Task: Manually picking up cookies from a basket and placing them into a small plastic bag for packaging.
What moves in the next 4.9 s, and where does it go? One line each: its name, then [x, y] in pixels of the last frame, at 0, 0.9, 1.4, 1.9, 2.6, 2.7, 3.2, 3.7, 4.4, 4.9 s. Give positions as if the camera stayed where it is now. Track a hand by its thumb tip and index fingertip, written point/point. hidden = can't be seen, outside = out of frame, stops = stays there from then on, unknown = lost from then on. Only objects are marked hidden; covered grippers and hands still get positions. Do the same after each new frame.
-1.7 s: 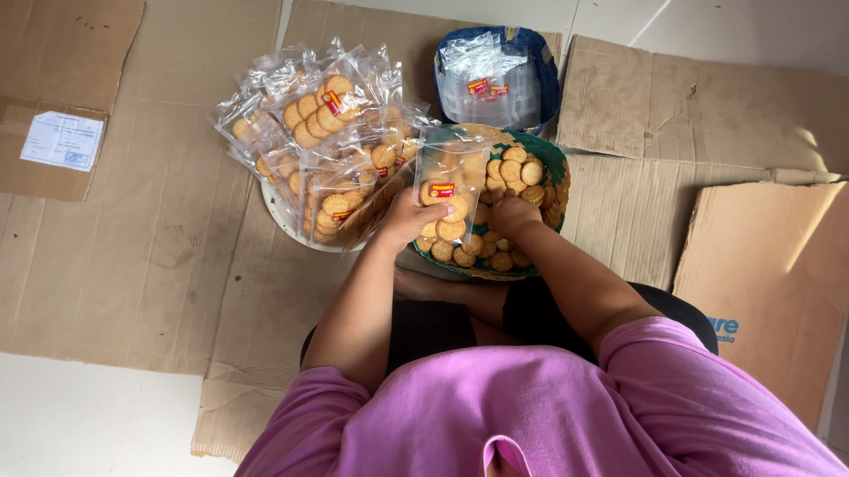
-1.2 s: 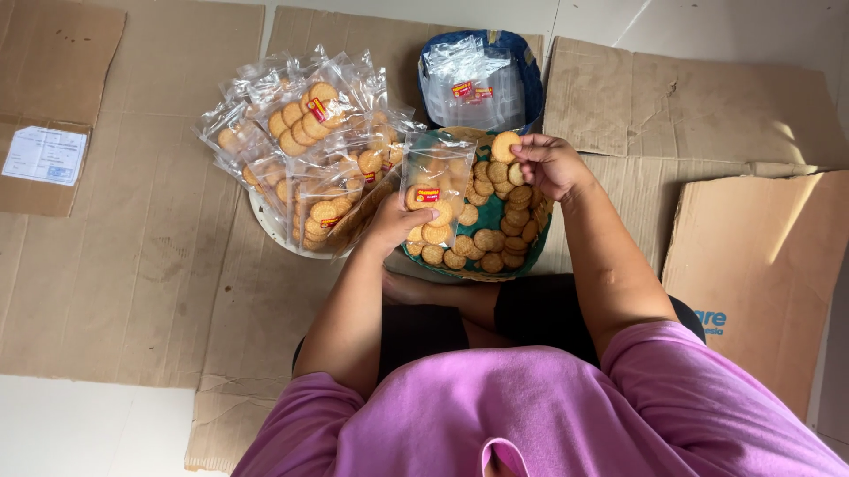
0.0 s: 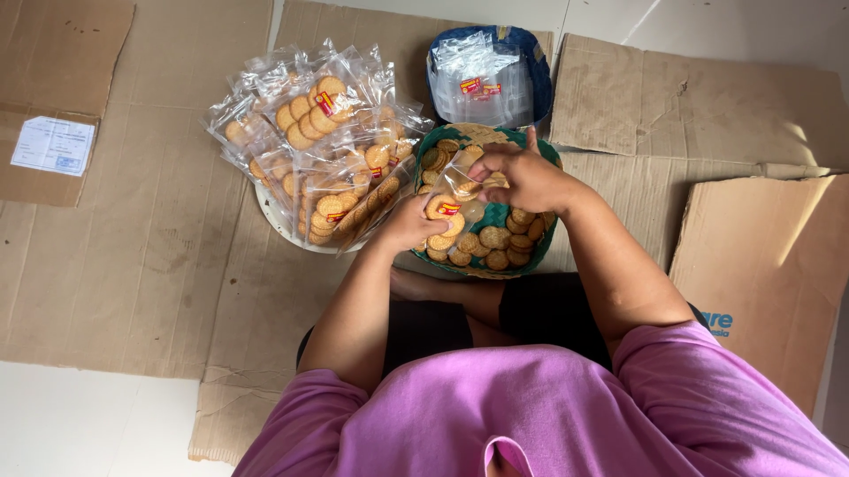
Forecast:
round golden cookie: [468, 184] [463, 208] [467, 199] [465, 196] [474, 200] [473, 199] [468, 196] [472, 205] [458, 196] [456, 196]
left hand: [450, 232]/[449, 211] [457, 231]/[456, 212] [466, 231]/[460, 192] [465, 219]/[456, 187] [459, 224]/[455, 192] [461, 224]/[458, 191] [463, 213]/[455, 185] [467, 224]/[460, 193] [453, 219]/[447, 183] [450, 219]/[444, 183]
right hand: [480, 203]/[476, 180] [468, 205]/[466, 189] [456, 195]/[468, 178] [453, 189]/[462, 175] [464, 186]/[466, 181] [463, 185]/[462, 182] [460, 181]/[460, 174] [460, 178]/[459, 178] [509, 212]/[524, 182] [514, 206]/[512, 178]

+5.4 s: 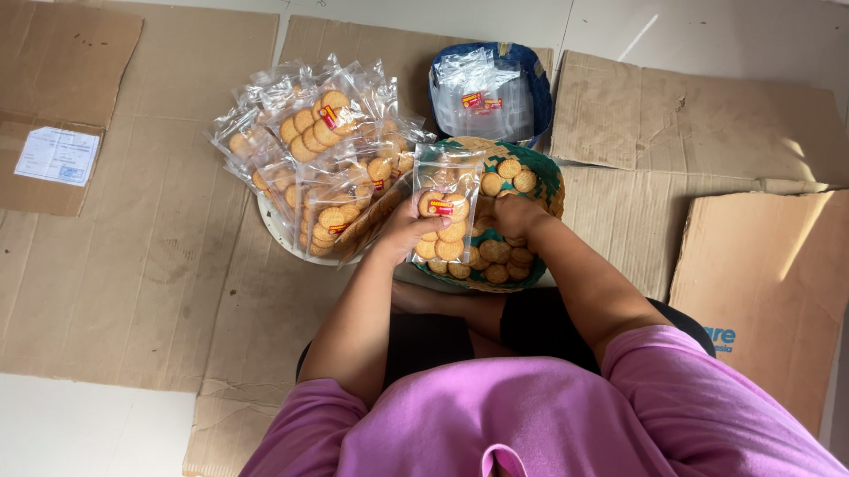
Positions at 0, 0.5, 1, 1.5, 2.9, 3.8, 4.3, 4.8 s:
clear plastic cookie bag with red label: [444, 205] [454, 215] [455, 221] [460, 227] [457, 222] [443, 211] [445, 214] [450, 223]
round golden cookie: [455, 207] [464, 219] [465, 223] hidden hidden hidden hidden hidden
round golden cookie: hidden [485, 154] [476, 179] [464, 205] [455, 201] [433, 191] [437, 195] [446, 203]
left hand: [453, 228]/[445, 194] [454, 241]/[451, 206] [456, 241]/[459, 206] [461, 252]/[463, 218] [451, 202]/[458, 206] [429, 191]/[435, 188] [432, 197]/[439, 191] [443, 208]/[451, 196]
right hand: [494, 220]/[503, 220] [487, 157]/[498, 142] [477, 208]/[479, 192] [471, 207]/[468, 195] [470, 195]/[469, 191] [517, 203]/[523, 192] [508, 217]/[508, 219] [483, 165]/[492, 145]

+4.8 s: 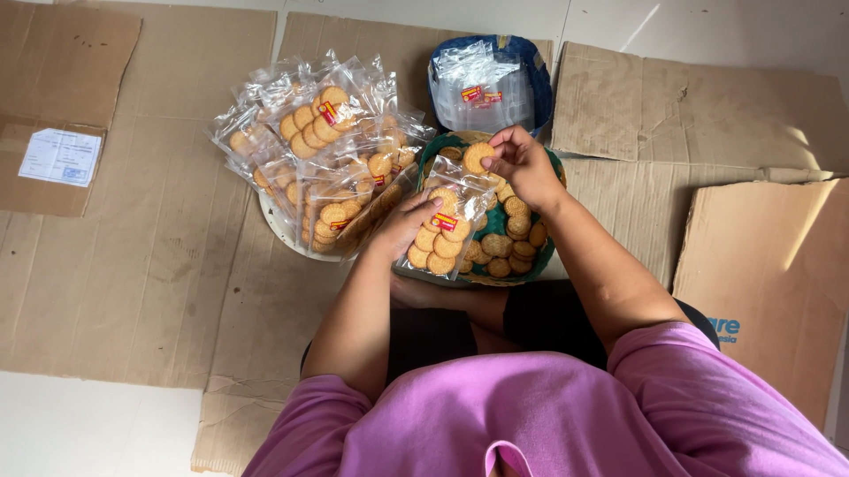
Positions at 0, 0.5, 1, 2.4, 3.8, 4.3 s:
round golden cookie: [479, 158] [479, 197] [475, 197] [469, 212] [466, 214] [459, 208]
left hand: [440, 207]/[448, 194] [443, 207]/[450, 196] [443, 208]/[450, 200] [454, 217]/[454, 198] [461, 220]/[455, 198] [426, 190]/[449, 194]
right hand: [480, 163]/[489, 143] [476, 193]/[472, 187] [477, 206]/[480, 195] [472, 211]/[470, 198] [467, 211]/[459, 198] [464, 189]/[466, 189]

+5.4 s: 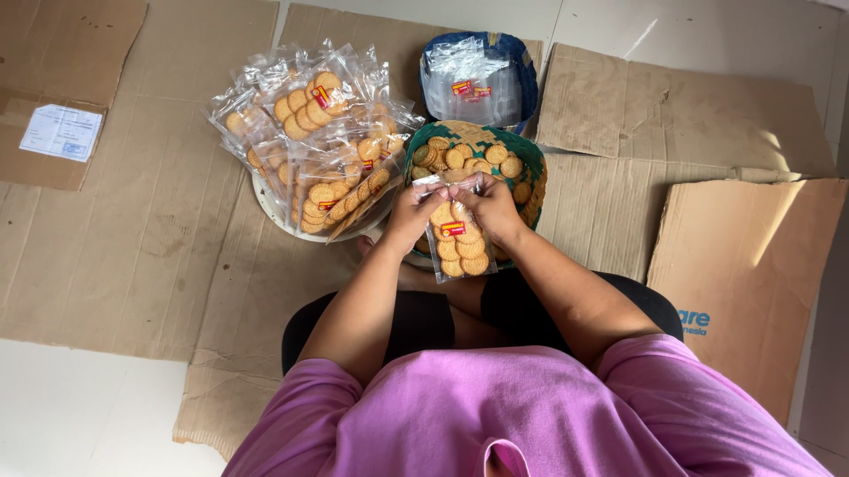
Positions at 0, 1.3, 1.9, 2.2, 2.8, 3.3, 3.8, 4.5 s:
clear plastic cookie bag with red label: [456, 231] [454, 229] [459, 228] [455, 228] [461, 225] [458, 222] [463, 224] [494, 176]
left hand: [445, 192]/[445, 192] [441, 186]/[444, 190] [451, 196]/[450, 191] [448, 192]/[446, 191] [451, 193]/[448, 190] [445, 190]/[443, 190] [446, 191]/[444, 189] [448, 219]/[443, 220]
right hand: [442, 192]/[450, 190] [455, 177]/[457, 192] [437, 187]/[453, 193] [448, 181]/[456, 193] [442, 184]/[456, 188] [457, 168]/[459, 186] [444, 191]/[461, 192] [503, 148]/[507, 152]

